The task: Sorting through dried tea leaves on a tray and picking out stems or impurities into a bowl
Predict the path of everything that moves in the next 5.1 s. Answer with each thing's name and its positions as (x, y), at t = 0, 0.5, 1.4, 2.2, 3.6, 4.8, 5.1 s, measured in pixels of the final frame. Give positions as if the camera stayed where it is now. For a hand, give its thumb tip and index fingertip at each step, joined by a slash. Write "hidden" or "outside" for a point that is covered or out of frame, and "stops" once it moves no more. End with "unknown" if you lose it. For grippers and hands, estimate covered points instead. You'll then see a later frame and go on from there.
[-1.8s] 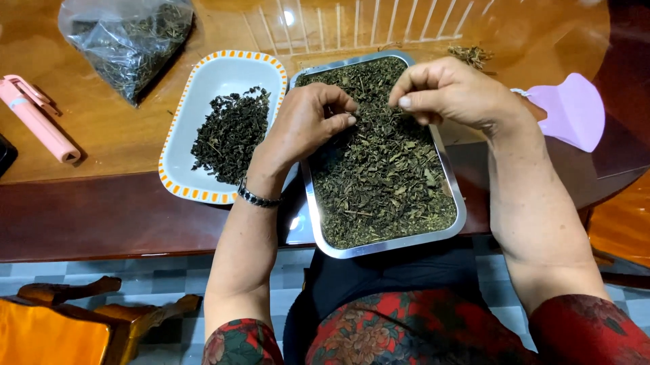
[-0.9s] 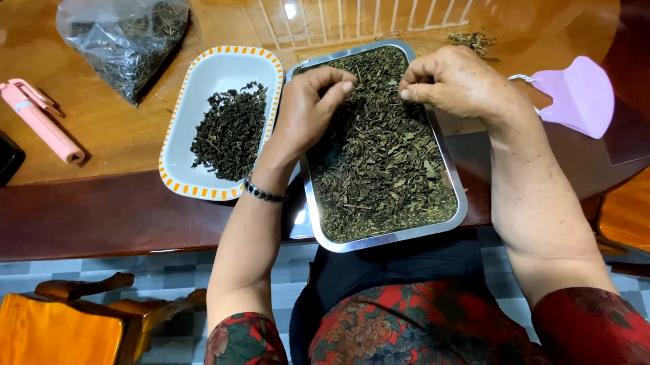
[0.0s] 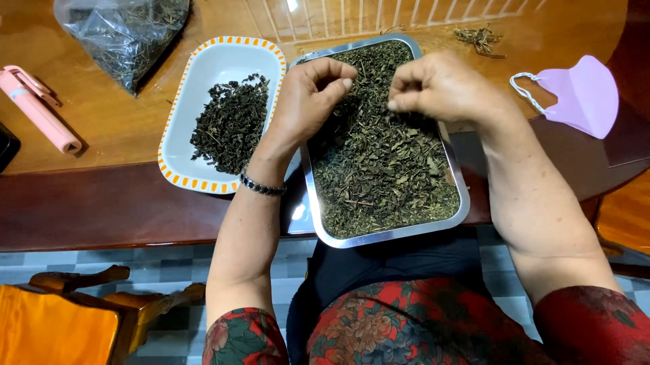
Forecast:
small dried tea stem pieces: (389, 103) (396, 76) (396, 94) hidden (393, 96) (389, 85) (376, 91)
left hand: (350, 82)/(356, 74) (351, 71)/(362, 69) (369, 104)/(364, 86) (360, 91)/(359, 83) (366, 112)/(356, 118) (362, 103)/(351, 103) (364, 106)/(350, 113)
right hand: (391, 110)/(392, 107) (399, 78)/(402, 74) (401, 97)/(397, 94) (382, 119)/(389, 112) (393, 100)/(393, 94) (390, 88)/(389, 81) (382, 86)/(374, 94)

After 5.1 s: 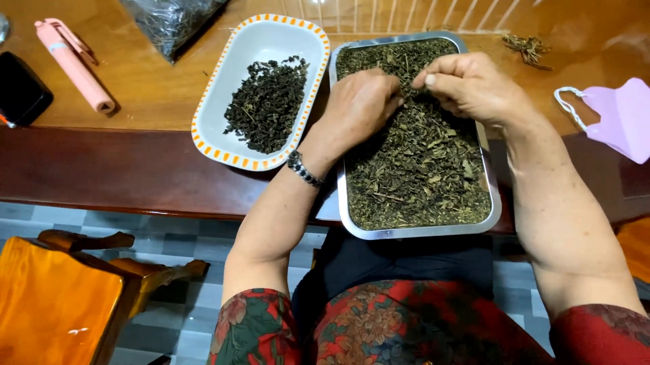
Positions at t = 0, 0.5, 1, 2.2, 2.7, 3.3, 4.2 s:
small dried tea stem pieces: (417, 86) hidden hidden (445, 75) (436, 84) (433, 86) (429, 90)
left hand: (401, 100)/(386, 106) (377, 42)/(372, 53) (401, 74)/(391, 84) (415, 145)/(417, 139) (385, 85)/(386, 85) (398, 94)/(402, 91) (401, 100)/(398, 102)
right hand: (424, 82)/(415, 89) (415, 108)/(407, 107) (415, 136)/(412, 130) (449, 79)/(455, 68) (443, 86)/(434, 81) (418, 125)/(419, 119) (432, 89)/(434, 88)

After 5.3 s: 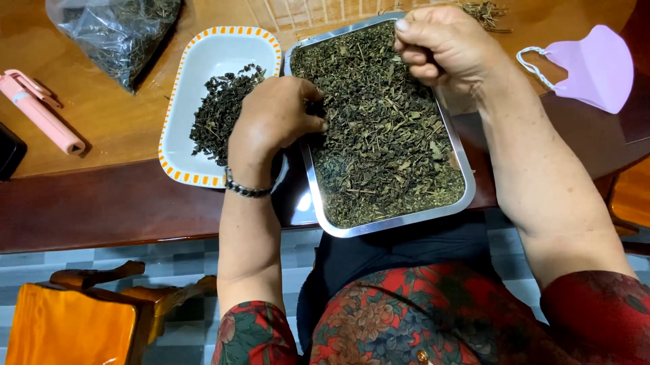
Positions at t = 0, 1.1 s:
left hand: (325, 130)/(321, 98) (339, 87)/(337, 84)
right hand: (392, 31)/(401, 43) (384, 78)/(384, 77)

